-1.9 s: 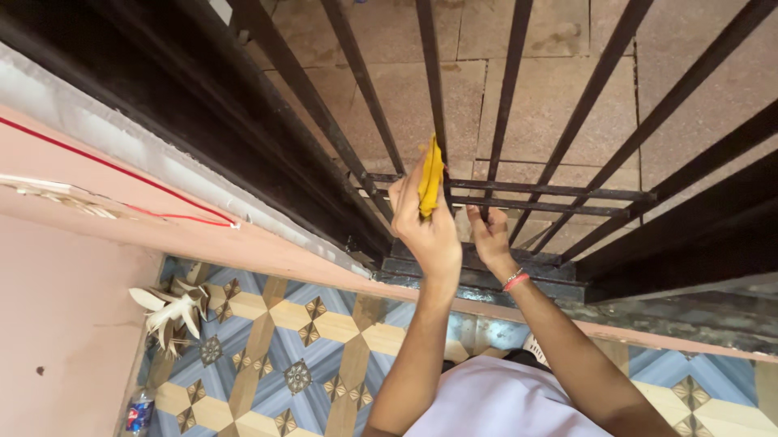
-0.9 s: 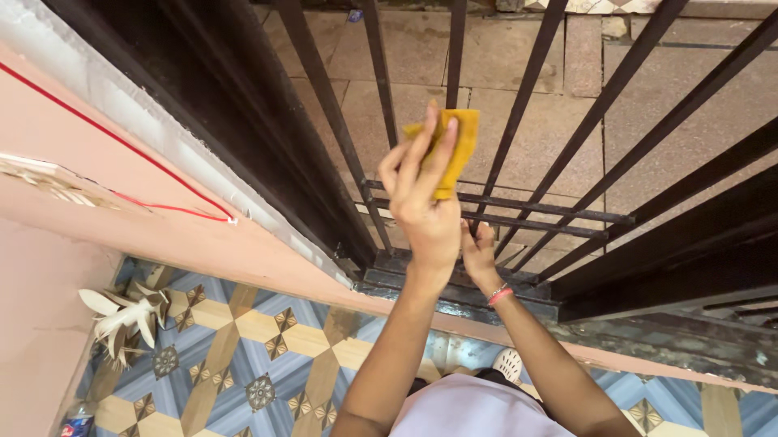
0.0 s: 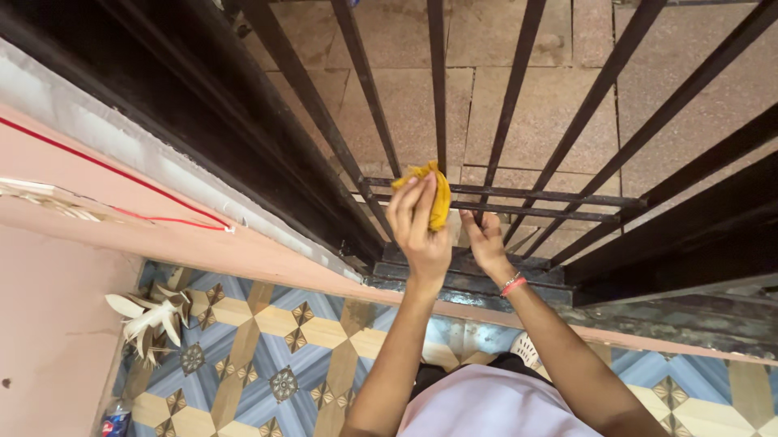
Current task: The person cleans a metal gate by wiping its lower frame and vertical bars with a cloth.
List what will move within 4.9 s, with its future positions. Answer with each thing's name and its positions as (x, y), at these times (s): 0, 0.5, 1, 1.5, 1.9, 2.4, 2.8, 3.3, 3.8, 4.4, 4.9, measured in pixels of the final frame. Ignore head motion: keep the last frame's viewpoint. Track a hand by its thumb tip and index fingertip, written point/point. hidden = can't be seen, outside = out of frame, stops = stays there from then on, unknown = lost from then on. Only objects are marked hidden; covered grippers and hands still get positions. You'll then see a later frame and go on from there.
yellow cloth: (433, 192) (425, 194) (465, 199) (469, 204) (485, 215) (520, 225) (521, 224) (491, 218) (519, 223) (582, 228) (584, 219)
left hand: (433, 208)/(430, 177) (435, 207)/(430, 188) (468, 219)/(470, 189) (470, 224)/(470, 193) (489, 218)/(481, 195) (518, 226)/(515, 203) (525, 228)/(519, 203) (498, 231)/(501, 199) (511, 228)/(531, 198) (576, 232)/(587, 204) (591, 224)/(608, 200)
right hand: (464, 211)/(470, 230) (464, 210)/(470, 229) (466, 220)/(462, 217) (456, 222)/(454, 225) (511, 257)/(525, 241) (608, 262)/(615, 248) (649, 231)/(709, 214) (680, 187)/(676, 130) (679, 286)/(706, 250) (722, 219)/outside (721, 222)/outside

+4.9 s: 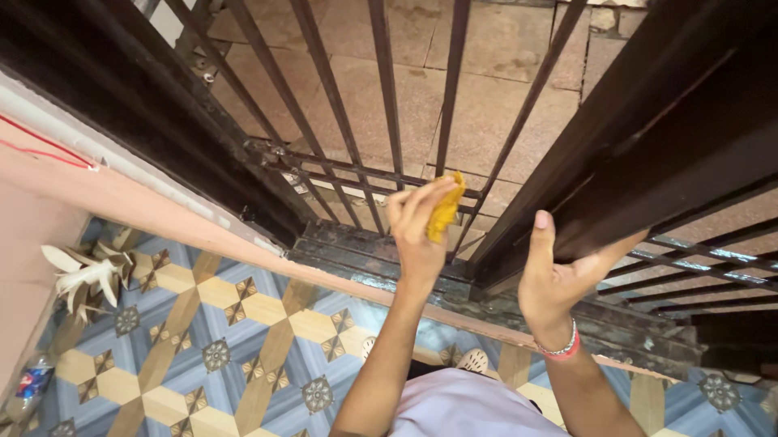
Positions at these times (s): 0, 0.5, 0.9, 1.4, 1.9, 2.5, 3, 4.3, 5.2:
yellow cloth: (445, 206) (430, 228) (427, 234) (418, 230) (393, 219) (406, 224) (372, 212) (345, 209) (340, 208)
left hand: (455, 213)/(461, 189) (433, 236)/(435, 210) (426, 243)/(434, 212) (426, 238)/(435, 212) (392, 227)/(399, 195) (402, 229)/(410, 204) (378, 222)/(381, 194) (338, 211)/(334, 183) (344, 215)/(341, 184)
right hand: (543, 218)/(635, 207) (536, 222)/(627, 226) (533, 229)/(621, 231) (538, 226)/(631, 231) (538, 231)/(639, 241) (540, 235)/(639, 240) (553, 239)/(643, 245) (516, 126)/(517, 169) (403, 107)/(406, 153)

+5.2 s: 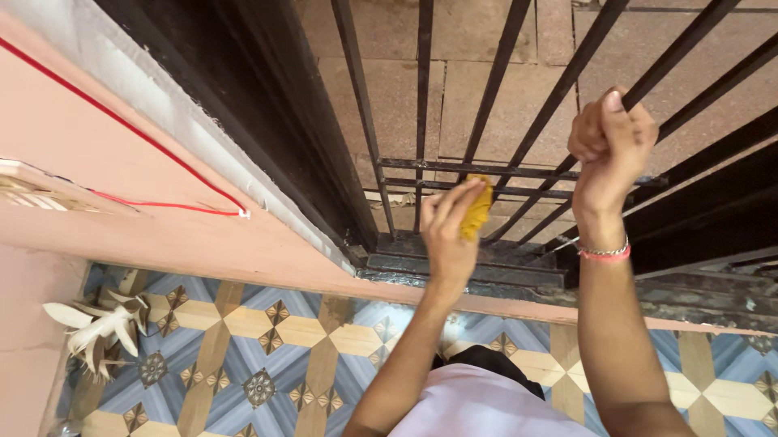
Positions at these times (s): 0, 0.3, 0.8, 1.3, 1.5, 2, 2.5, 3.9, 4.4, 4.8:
yellow cloth: (477, 208) (477, 208) (457, 208) (419, 207) (396, 207) (408, 216) (493, 235) (437, 222) stops
left hand: (474, 214)/(483, 182) (475, 214)/(482, 185) (453, 220)/(460, 187) (416, 211)/(410, 184) (395, 210)/(392, 183) (414, 220)/(408, 194) (443, 245)/(440, 219) (438, 90)/(460, 84) (438, 94)/(454, 67) (435, 90)/(446, 75)
right hand: (617, 87)/(603, 136) (611, 97)/(611, 137) (615, 96)/(608, 134) (614, 98)/(608, 136) (612, 97)/(606, 136) (561, 177)/(608, 151) (502, 239)/(492, 223) (432, 224)/(438, 199) (433, 225)/(446, 208) (431, 227)/(439, 208)

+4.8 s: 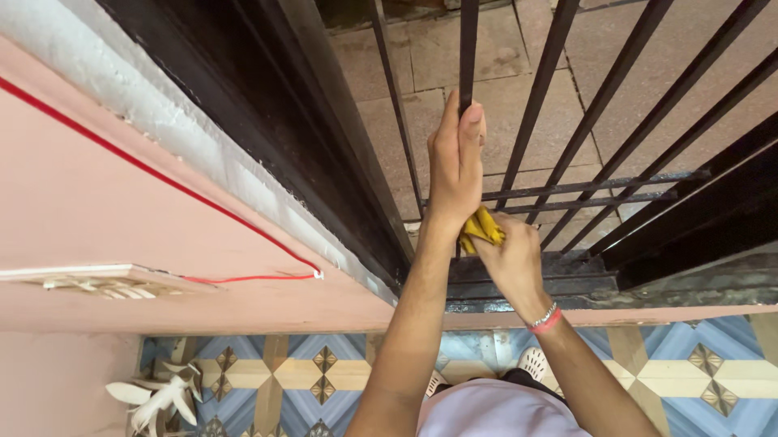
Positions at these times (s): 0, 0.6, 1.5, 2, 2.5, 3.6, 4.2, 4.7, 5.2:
yellow cloth: (480, 228) (481, 228) (497, 224) (506, 225) (499, 232) (522, 237) (527, 220) (523, 229) (537, 225)
left hand: (473, 111)/(478, 96) (472, 111)/(479, 89) (464, 110)/(476, 117) (462, 110)/(474, 120) (466, 114)/(478, 122) (465, 126)/(466, 115) (532, 114)/(554, 92) (537, 107)/(552, 85) (542, 110)/(552, 84)
right hand: (476, 236)/(480, 217) (479, 224)/(478, 216) (486, 217)/(477, 215) (503, 213)/(494, 209) (495, 239)/(495, 213) (517, 238)/(518, 225) (514, 215)/(510, 211) (519, 240)/(521, 209) (538, 234)/(531, 207)

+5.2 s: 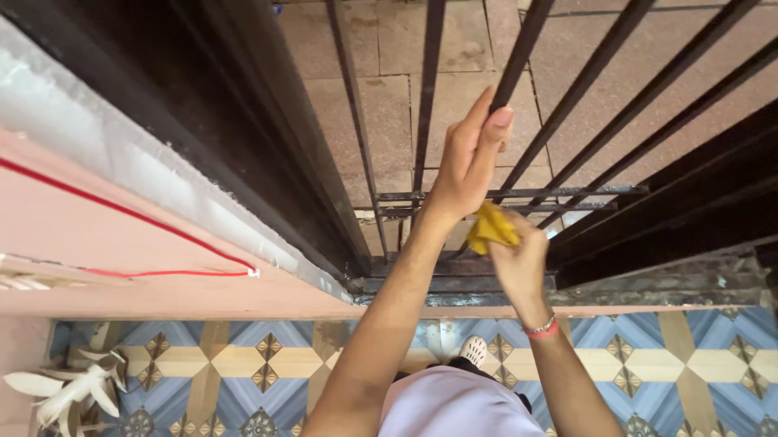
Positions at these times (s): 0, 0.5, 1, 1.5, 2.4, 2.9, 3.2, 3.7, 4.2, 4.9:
yellow cloth: (492, 228) (502, 223) (514, 222) (506, 218) (531, 224) (516, 224) (505, 228) (531, 224) (540, 215) (527, 227)
left hand: (502, 115)/(514, 87) (501, 118)/(518, 93) (503, 113)/(514, 85) (504, 115)/(514, 91) (495, 116)/(508, 96) (489, 120)/(503, 106) (488, 119)/(504, 106) (481, 118)/(482, 136) (477, 118)/(475, 138) (481, 116)/(483, 135)
right hand: (493, 237)/(488, 210) (504, 212)/(501, 207) (501, 212)/(504, 206) (495, 209)/(514, 222) (524, 226)/(531, 206) (506, 220)/(506, 211) (503, 236)/(508, 208) (523, 219)/(531, 208) (529, 208)/(539, 202) (526, 232)/(533, 207)

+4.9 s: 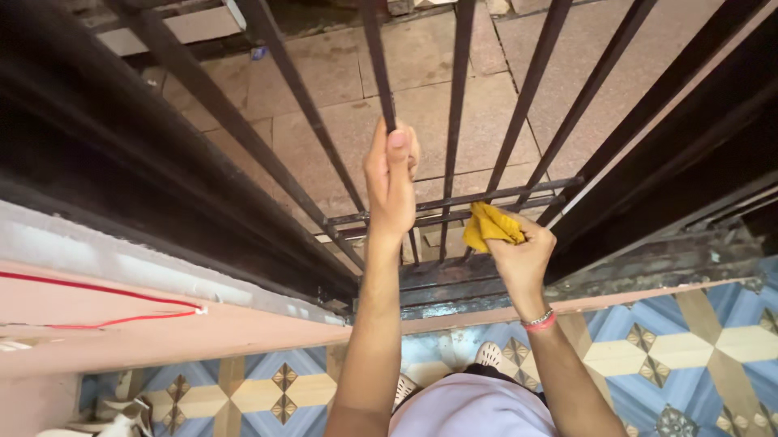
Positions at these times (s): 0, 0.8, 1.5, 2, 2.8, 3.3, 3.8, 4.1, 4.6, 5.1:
yellow cloth: (491, 226) (535, 223) (513, 217) (510, 218) (536, 206) (539, 217) (558, 216) (549, 215) (548, 210) (544, 209)
left hand: (396, 133)/(411, 148) (419, 133)/(436, 135) (478, 161)/(432, 140) (471, 137)/(467, 139) (472, 126)/(465, 136) (476, 131)/(468, 141) (468, 130)/(465, 136) stops
right hand: (490, 231)/(494, 207) (529, 224)/(538, 203) (508, 222)/(504, 204) (501, 214)/(497, 208) (527, 202)/(541, 192) (533, 220)/(544, 211) (557, 220)/(563, 198) (544, 217)/(549, 193) (538, 210)/(537, 198) (538, 204)/(534, 197)

